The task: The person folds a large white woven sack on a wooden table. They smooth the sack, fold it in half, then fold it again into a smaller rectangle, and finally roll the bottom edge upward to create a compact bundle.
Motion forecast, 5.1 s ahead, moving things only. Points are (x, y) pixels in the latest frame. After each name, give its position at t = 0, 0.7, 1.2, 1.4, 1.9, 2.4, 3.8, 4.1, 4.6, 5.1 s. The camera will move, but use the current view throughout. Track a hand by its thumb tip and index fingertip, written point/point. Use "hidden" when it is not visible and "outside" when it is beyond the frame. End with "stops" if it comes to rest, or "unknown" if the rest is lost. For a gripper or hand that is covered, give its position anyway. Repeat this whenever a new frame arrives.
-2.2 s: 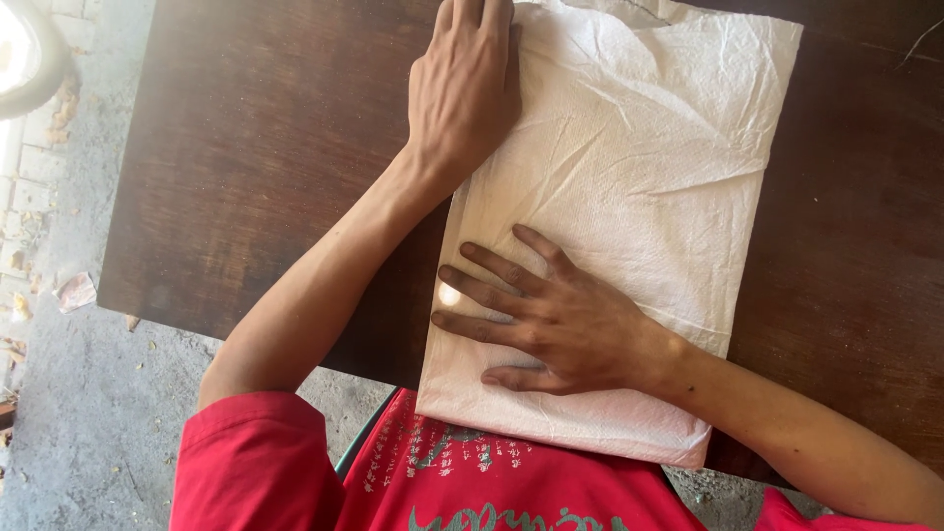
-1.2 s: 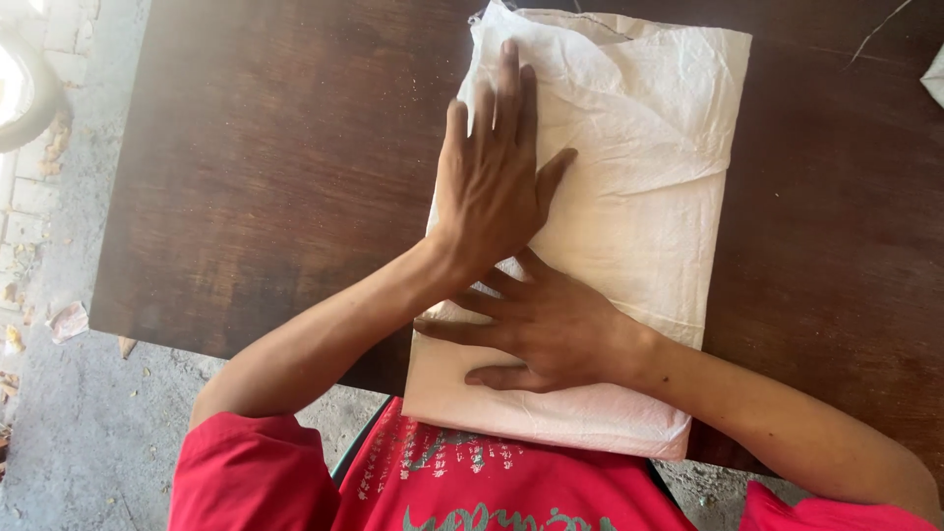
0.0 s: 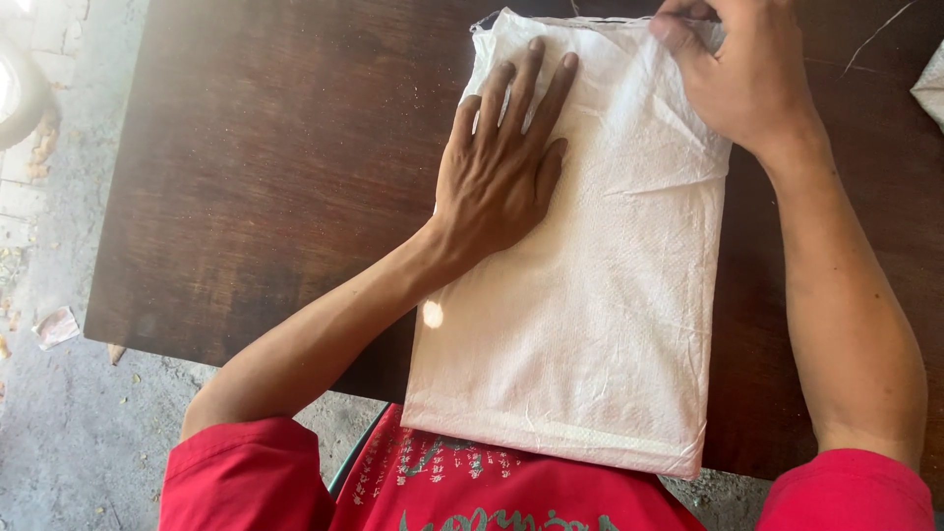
white woven sack: (578, 243) (577, 246) (577, 256) (577, 244) (610, 225) (612, 216) (621, 209) (620, 213) (625, 219) (616, 215)
left hand: (557, 142)/(561, 63) (558, 142)/(558, 59) (572, 209)/(576, 115) (568, 362)/(585, 266) (514, 447)/(552, 406) (498, 423)/(550, 392) (538, 383)/(527, 360) (537, 387)/(529, 364) (545, 393)/(528, 371) (544, 391)/(527, 372)
right hand: (652, 34)/(662, 34) (546, 336)/(529, 249) (545, 400)/(528, 310) (546, 398)/(534, 305) (565, 380)/(555, 281) (590, 444)/(602, 396) (621, 415)/(679, 410) (630, 420)/(671, 417) (655, 431)/(692, 414) (642, 398)/(676, 397)

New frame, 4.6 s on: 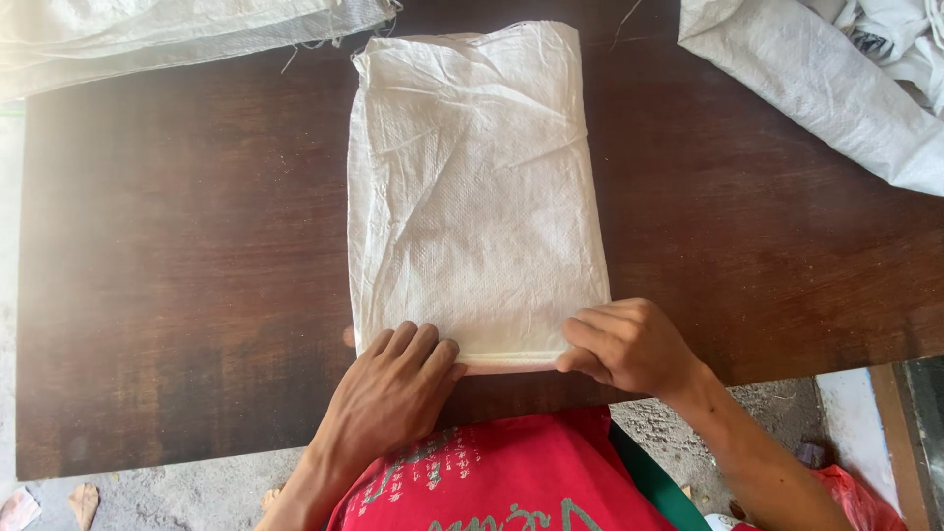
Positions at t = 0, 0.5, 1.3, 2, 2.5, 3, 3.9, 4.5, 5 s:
white woven sack: (475, 201) (469, 200) (464, 204) (464, 202) (451, 203) (438, 208) (440, 216) (438, 212) (443, 221)
left hand: (460, 369)/(442, 356) (459, 367)/(441, 357) (454, 357)/(438, 345) (442, 385)/(446, 352) (412, 377)/(425, 348) (403, 375)/(402, 347) (414, 389)/(413, 367) (409, 389)/(410, 361) (404, 388)/(408, 354)
right hand: (554, 365)/(588, 344) (543, 345)/(575, 336) (492, 347)/(511, 335) (501, 360)/(520, 339) (521, 368)/(509, 338) (506, 357)/(544, 334) (509, 328)/(531, 321) (508, 381)/(514, 343) (506, 367)/(519, 338)

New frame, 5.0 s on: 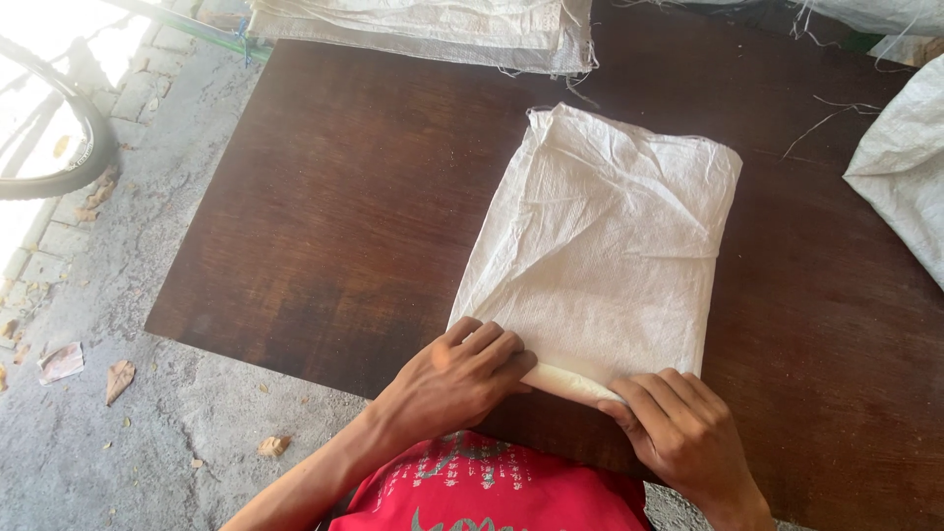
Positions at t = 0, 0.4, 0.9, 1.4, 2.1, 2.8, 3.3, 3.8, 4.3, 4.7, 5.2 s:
white woven sack: (602, 257) (594, 276) (592, 275) (596, 266) (590, 286) (590, 288) (587, 299) stops
left hand: (515, 385)/(529, 358) (519, 411)/(517, 392) (516, 416)/(519, 393) (521, 381)/(529, 362) (526, 419)/(515, 383) (525, 408)/(519, 376) (525, 404)/(518, 381) (516, 415)/(524, 378) (533, 396)/(530, 365) (543, 406)/(525, 363) (533, 407)/(537, 369)
right hand: (600, 410)/(621, 389) (609, 427)/(609, 401) (597, 442)/(605, 402) (604, 400)/(614, 376) (596, 413)/(603, 400) (583, 433)/(598, 396) (589, 430)/(605, 407) (605, 428)/(607, 400) (589, 417)/(605, 383) (594, 409)/(604, 379) (586, 426)/(602, 382)

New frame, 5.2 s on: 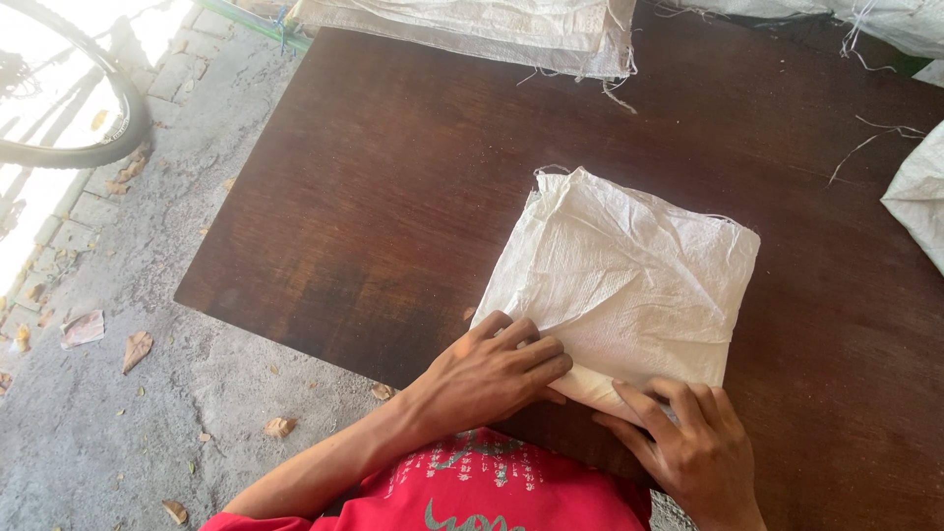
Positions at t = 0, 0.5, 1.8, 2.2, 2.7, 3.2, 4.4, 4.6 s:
white woven sack: (617, 298) (609, 316) (608, 310) (604, 320) (601, 329) (603, 327) (596, 350) (597, 351)
left hand: (555, 402)/(561, 364) (562, 401)/(548, 377) (561, 405)/(560, 370) (571, 395)/(554, 369) (575, 393)/(552, 371) (556, 411)/(565, 383) (573, 407)/(557, 381) (575, 410)/(556, 380)
right hand: (604, 426)/(624, 384) (610, 424)/(622, 395) (607, 426)/(619, 388) (611, 407)/(625, 384) (597, 441)/(619, 394) (601, 429)/(617, 387) (605, 435)/(622, 394) (595, 446)/(619, 395)

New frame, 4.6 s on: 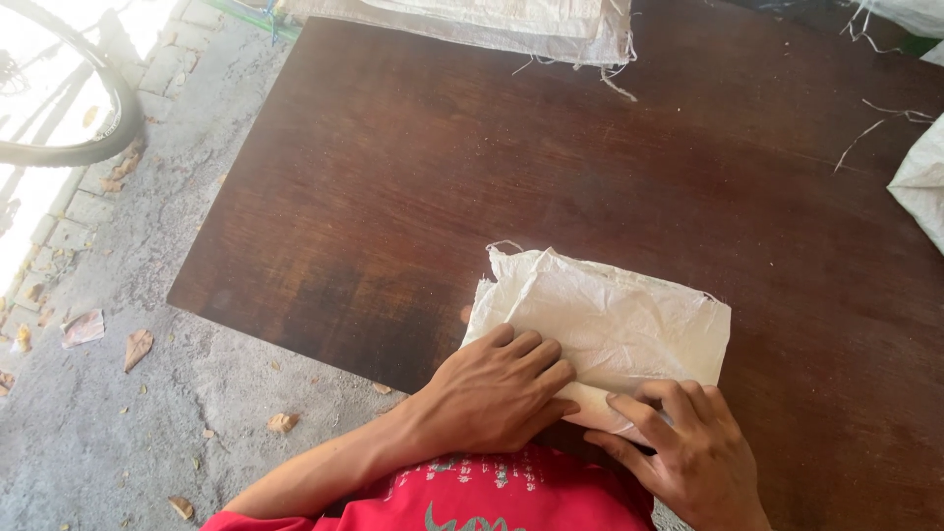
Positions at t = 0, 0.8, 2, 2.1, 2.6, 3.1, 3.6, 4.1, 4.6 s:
left hand: (573, 409)/(554, 378) (577, 417)/(555, 370) (581, 425)/(558, 390) (584, 430)/(560, 390) (580, 438)/(569, 375) (569, 417)/(579, 380) (571, 414)/(574, 388) (579, 418)/(572, 380) (586, 413)/(586, 357)
right hand: (595, 443)/(619, 392) (607, 423)/(620, 386) (603, 422)/(634, 405) (601, 424)/(631, 402) (603, 417)/(635, 380) (607, 410)/(632, 333) (597, 436)/(625, 388) (604, 431)/(620, 394) (606, 411)/(623, 383)

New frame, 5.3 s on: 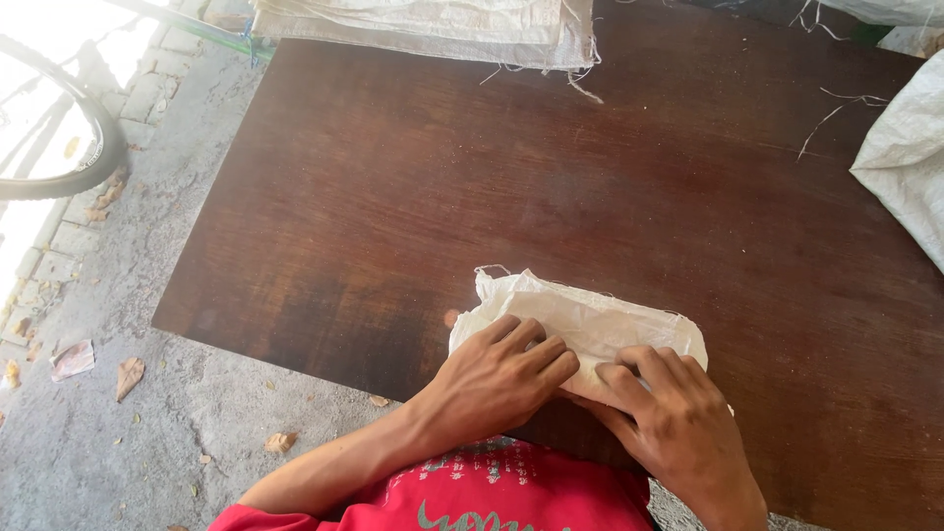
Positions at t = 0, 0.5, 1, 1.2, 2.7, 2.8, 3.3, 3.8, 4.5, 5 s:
white woven sack: (581, 351) (576, 369) (582, 371) (585, 371) (581, 359) (581, 360) (581, 358) (585, 357) (580, 371) (580, 376)
left hand: (554, 383)/(553, 367) (555, 410)/(551, 371) (569, 417)/(572, 362) (554, 402)/(575, 360) (560, 392)/(571, 346) (557, 394)/(565, 352) (554, 391)/(570, 358) (553, 374)/(568, 345) (571, 403)/(571, 360) (579, 403)/(575, 344)
right hand: (594, 413)/(604, 368) (586, 429)/(602, 378) (574, 425)/(602, 360) (575, 430)/(603, 360) (589, 393)/(606, 357) (590, 392)/(609, 359) (587, 403)/(611, 350) (590, 398)/(600, 350) (592, 415)/(598, 360) (574, 420)/(600, 342)

